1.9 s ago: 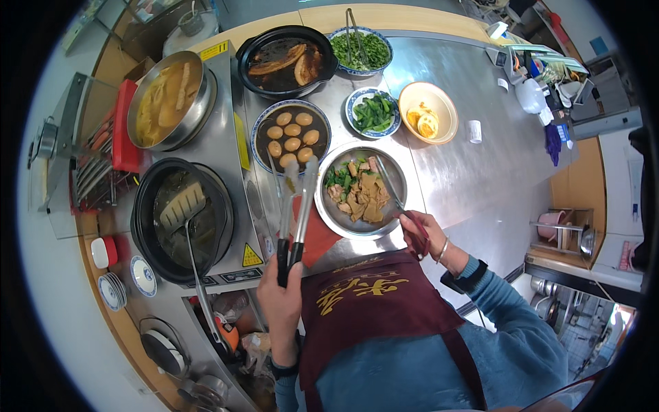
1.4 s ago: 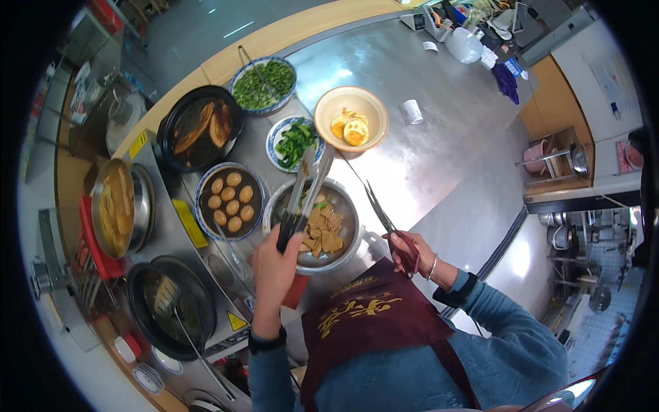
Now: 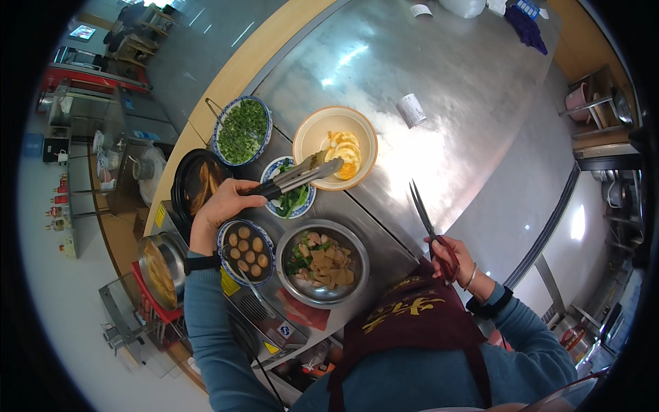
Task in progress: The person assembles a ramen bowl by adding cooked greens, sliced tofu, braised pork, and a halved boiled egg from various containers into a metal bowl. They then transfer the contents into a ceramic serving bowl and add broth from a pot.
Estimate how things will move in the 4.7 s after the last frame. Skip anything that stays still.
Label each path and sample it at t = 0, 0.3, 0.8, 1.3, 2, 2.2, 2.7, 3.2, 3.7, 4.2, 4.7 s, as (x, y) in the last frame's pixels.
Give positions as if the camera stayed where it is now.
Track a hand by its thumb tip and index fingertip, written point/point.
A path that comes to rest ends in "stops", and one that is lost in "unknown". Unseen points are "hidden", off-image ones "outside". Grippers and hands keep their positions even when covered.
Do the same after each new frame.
metal tongs with black handles: (295, 178) (308, 178) (286, 195) (296, 278) (317, 294) (314, 290) (301, 293) (305, 286) (318, 290) (324, 306) (324, 310)
red-handled kitchen scissors: (431, 233) (430, 234) (426, 235) (410, 255) (369, 269) (372, 264) (372, 269) (372, 270) (373, 268) (365, 274) (374, 271)
pair of fried eggs: (344, 157) (346, 154) (317, 152) (311, 225) (319, 250) (319, 249) (320, 252) (320, 252) (322, 251) (325, 262) (331, 261)
left hand: (265, 200)/(265, 193) (282, 202)/(282, 194) (270, 230)/(273, 221) (290, 315)/(294, 304) (320, 324)/(315, 315) (318, 320)/(306, 308) (308, 322)/(289, 309) (308, 317)/(299, 307) (317, 325)/(310, 314) (314, 338)/(320, 329) (313, 339)/(319, 330)
right hand: (432, 241)/(423, 243) (432, 242)/(422, 244) (428, 242)/(418, 244) (416, 265)/(406, 261) (371, 280)/(377, 279) (375, 274)/(379, 274) (375, 278)/(383, 283) (375, 283)/(378, 283) (375, 278)/(378, 280) (372, 286)/(365, 280) (379, 282)/(373, 276)

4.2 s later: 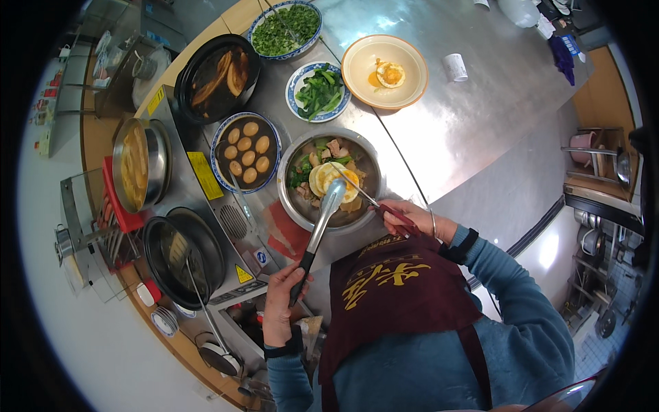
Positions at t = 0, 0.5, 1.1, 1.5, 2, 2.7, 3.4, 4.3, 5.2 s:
metal tongs with black handles: (318, 233) (319, 237) (314, 236) (309, 231) (311, 241) (311, 244) (308, 232) (329, 238) (303, 244)
red-handled kitchen scissors: (376, 204) (385, 204) (382, 200) (384, 197) (389, 204) (393, 209) (393, 210) (378, 210) (372, 221)
left hand: (299, 270)/(306, 261) (298, 270)/(305, 262) (291, 264)/(299, 259) (287, 256)/(295, 250) (288, 263)/(295, 259) (291, 268)/(298, 264) (292, 259)/(295, 248) (310, 268)/(323, 279) (288, 276)/(299, 282)
right hand: (383, 216)/(371, 213) (390, 214)/(379, 212) (388, 211)/(377, 208) (388, 213)/(380, 205) (391, 215)/(384, 211) (398, 220)/(389, 216) (395, 225)/(393, 219) (378, 223)/(371, 219) (376, 236)/(369, 231)

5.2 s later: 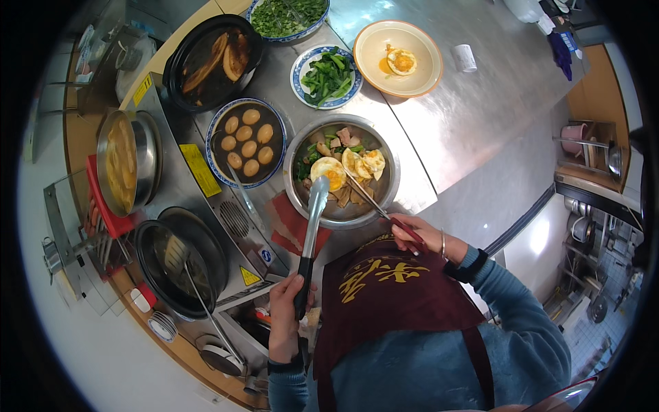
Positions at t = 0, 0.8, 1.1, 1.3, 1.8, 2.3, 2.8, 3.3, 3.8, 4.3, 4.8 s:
metal tongs with black handles: (311, 239) (313, 244) (314, 247) (314, 249) (315, 223) (294, 233) (182, 295) (193, 293) stops
red-handled kitchen scissors: (384, 213) (375, 219) (372, 216) (373, 215) (403, 205) (392, 209) (267, 224) (229, 268) (344, 309) (327, 224) (290, 189)
left hand: (299, 276)/(311, 280) (299, 280)/(310, 288) (298, 283)/(308, 279) (296, 283)/(304, 278) (308, 265)/(300, 253) (291, 272)/(276, 256) (206, 318)/(199, 318) (205, 311)/(199, 309) (315, 361)/(313, 355) (349, 377)/(344, 377) (330, 363)/(330, 361)
right hand: (391, 228)/(380, 222) (384, 230)/(370, 226) (375, 226)/(363, 222) (373, 231)/(366, 224) (404, 221)/(397, 216) (389, 232)/(389, 212) (293, 260)/(277, 220) (257, 285)/(226, 252) (363, 307)/(332, 302) (335, 227)/(317, 217) (302, 192)/(290, 180)

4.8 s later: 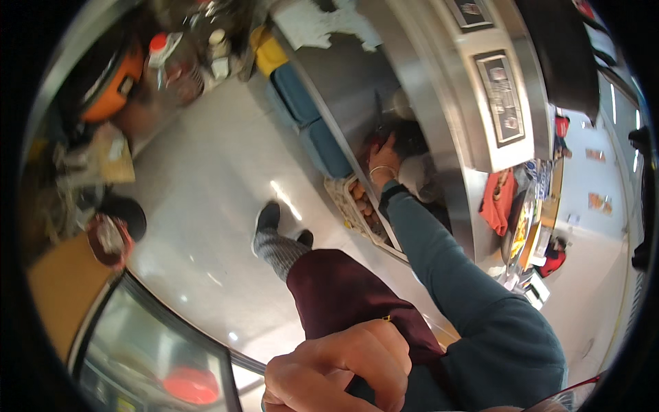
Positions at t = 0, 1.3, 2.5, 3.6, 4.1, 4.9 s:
pair of fried eggs: (523, 219) (523, 219) (543, 184) (545, 178) (543, 178) (542, 160)
steel mixing bowl of meat, tofu and greens: (520, 221) (516, 240) (564, 189) (563, 182) (561, 182) (562, 168)
small steel ladle: hidden (544, 129) (574, 130) (570, 127) (571, 128) (594, 170)
left hand: outside (502, 131)/(506, 115) (556, 104)/(553, 108) (552, 110)/(543, 105) (554, 105)/(548, 107) (579, 152)/(576, 147)
right hand: (374, 147)/(392, 135) (472, 268)/(470, 260) (538, 214)/(533, 207) (538, 206)/(536, 202) (537, 206)/(533, 202) (540, 191)/(537, 186)

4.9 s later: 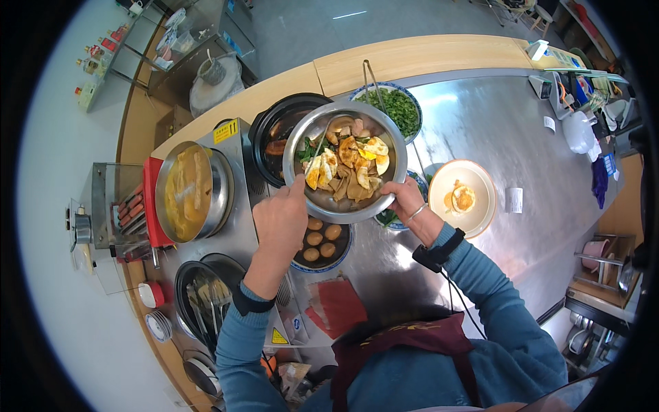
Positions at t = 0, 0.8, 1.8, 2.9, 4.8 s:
pair of fried eggs: (347, 161) (378, 156) (371, 243) (380, 286) (358, 274)
steel mixing bowl of meat, tofu and greens: (345, 162) (371, 160) (376, 258) (378, 295) (383, 303)
small steel ladle: (317, 152) (277, 175) (345, 290) (364, 317) hidden
left hand: (298, 190)/(296, 180) (262, 195)/(269, 196) (325, 347)/(329, 328) (356, 360)/(356, 345) (263, 322)/(256, 317)
right hand: (382, 187)/(380, 179) (411, 186)/(408, 174) (403, 260)/(399, 246) (405, 297)/(404, 287) (383, 305)/(380, 300)

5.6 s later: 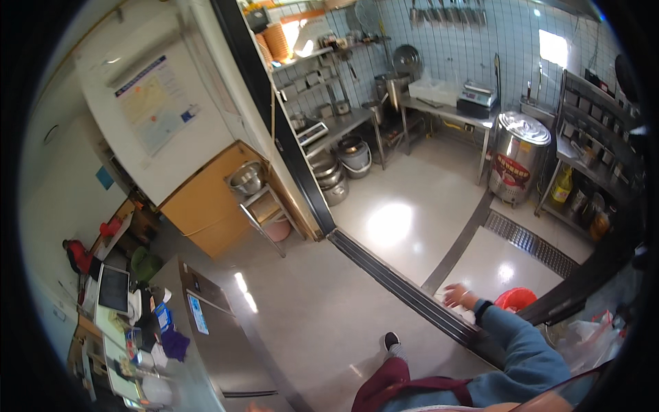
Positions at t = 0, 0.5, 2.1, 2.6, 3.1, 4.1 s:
beige ceramic serving bowl with printed motif: hidden hidden (262, 20) hidden hidden (371, 359)
left hand: (264, 402)/(261, 404) (355, 204)/(352, 199) (310, 151)/(307, 154) (322, 151)/(320, 153) (318, 146)/(313, 150) (393, 340)/(386, 362)
right hand: (445, 296)/(440, 296) (494, 282)/(492, 287) (266, 17)/(265, 14) (285, 24)/(285, 23) unknown

